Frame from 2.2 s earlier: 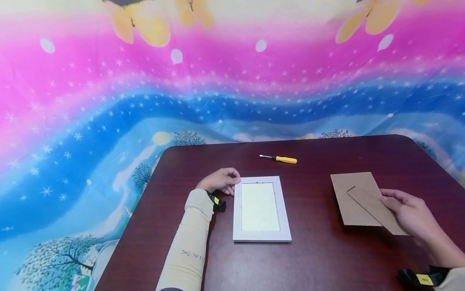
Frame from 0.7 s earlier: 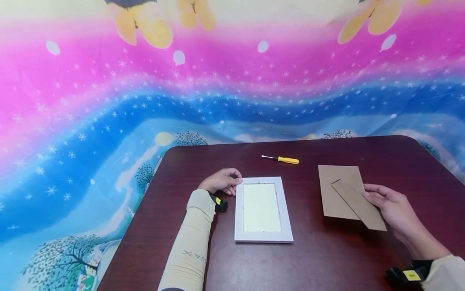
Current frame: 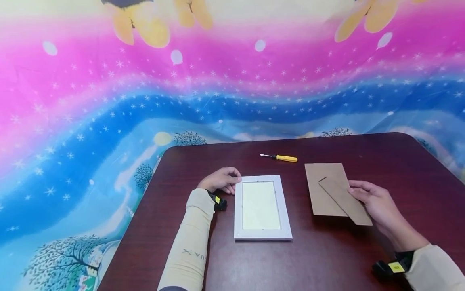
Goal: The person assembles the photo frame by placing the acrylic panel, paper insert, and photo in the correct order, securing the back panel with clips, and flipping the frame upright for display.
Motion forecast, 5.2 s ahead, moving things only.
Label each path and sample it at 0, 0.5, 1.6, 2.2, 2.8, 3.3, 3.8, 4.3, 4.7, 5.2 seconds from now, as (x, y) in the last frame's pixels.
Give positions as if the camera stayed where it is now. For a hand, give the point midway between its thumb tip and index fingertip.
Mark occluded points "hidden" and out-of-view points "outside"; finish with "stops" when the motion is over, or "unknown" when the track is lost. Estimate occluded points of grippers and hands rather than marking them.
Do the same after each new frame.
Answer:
brown cardboard back panel with stand: (328, 190) (324, 189) (312, 192) (306, 192) (298, 192) (292, 193) (287, 193) (281, 196) (278, 197) (274, 198)
right hand: (351, 185) (346, 185) (334, 187) (326, 187) (317, 189) (311, 189) (306, 189) (299, 191) (296, 192) (291, 194)

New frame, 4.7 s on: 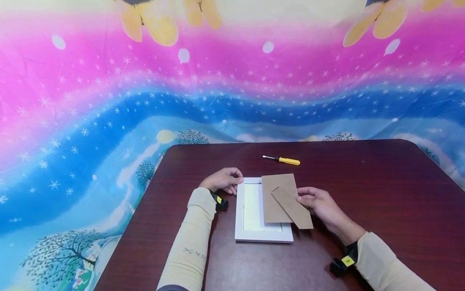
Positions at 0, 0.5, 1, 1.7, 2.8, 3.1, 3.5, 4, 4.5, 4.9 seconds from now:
brown cardboard back panel with stand: (280, 199) (276, 200) (272, 201) (270, 204) (266, 205) (265, 205) (264, 204) stops
right hand: (299, 195) (294, 196) (291, 198) (288, 200) (285, 200) (284, 200) (282, 199) (281, 199) stops

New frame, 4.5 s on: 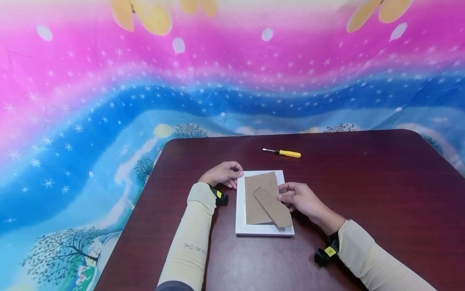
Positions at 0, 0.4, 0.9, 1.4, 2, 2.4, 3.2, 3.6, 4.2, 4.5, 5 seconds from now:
right hand: (280, 194) (279, 196) (279, 197) (273, 204) (273, 215) stops

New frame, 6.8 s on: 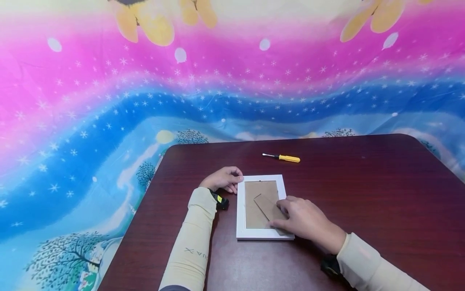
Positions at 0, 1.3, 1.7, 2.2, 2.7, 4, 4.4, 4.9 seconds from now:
right hand: (276, 215) (286, 189) (285, 182) (283, 174) (283, 168) (284, 159) stops

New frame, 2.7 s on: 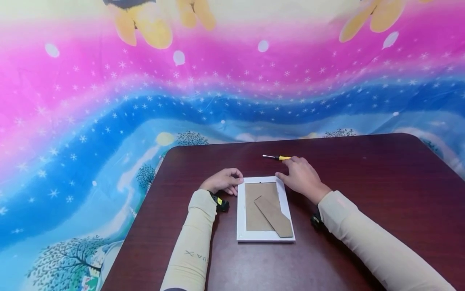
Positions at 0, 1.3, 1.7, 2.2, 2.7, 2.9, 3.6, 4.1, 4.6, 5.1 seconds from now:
right hand: (283, 169) (284, 160) (284, 159) (283, 159) stops

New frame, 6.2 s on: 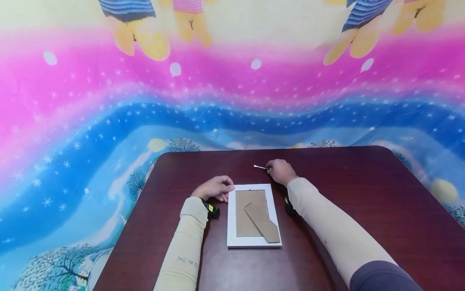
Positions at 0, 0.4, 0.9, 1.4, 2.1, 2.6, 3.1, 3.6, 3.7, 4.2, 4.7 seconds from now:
yellow-handled screwdriver: (268, 169) (272, 170) (272, 171) (277, 170) (279, 172) (276, 171) (274, 172) (274, 175) (273, 176) (272, 178) (270, 180)
right hand: (269, 170) (272, 171) (273, 172) (278, 171) (280, 173) (278, 172) (274, 172) (272, 173) (272, 174) (272, 177) (271, 182)

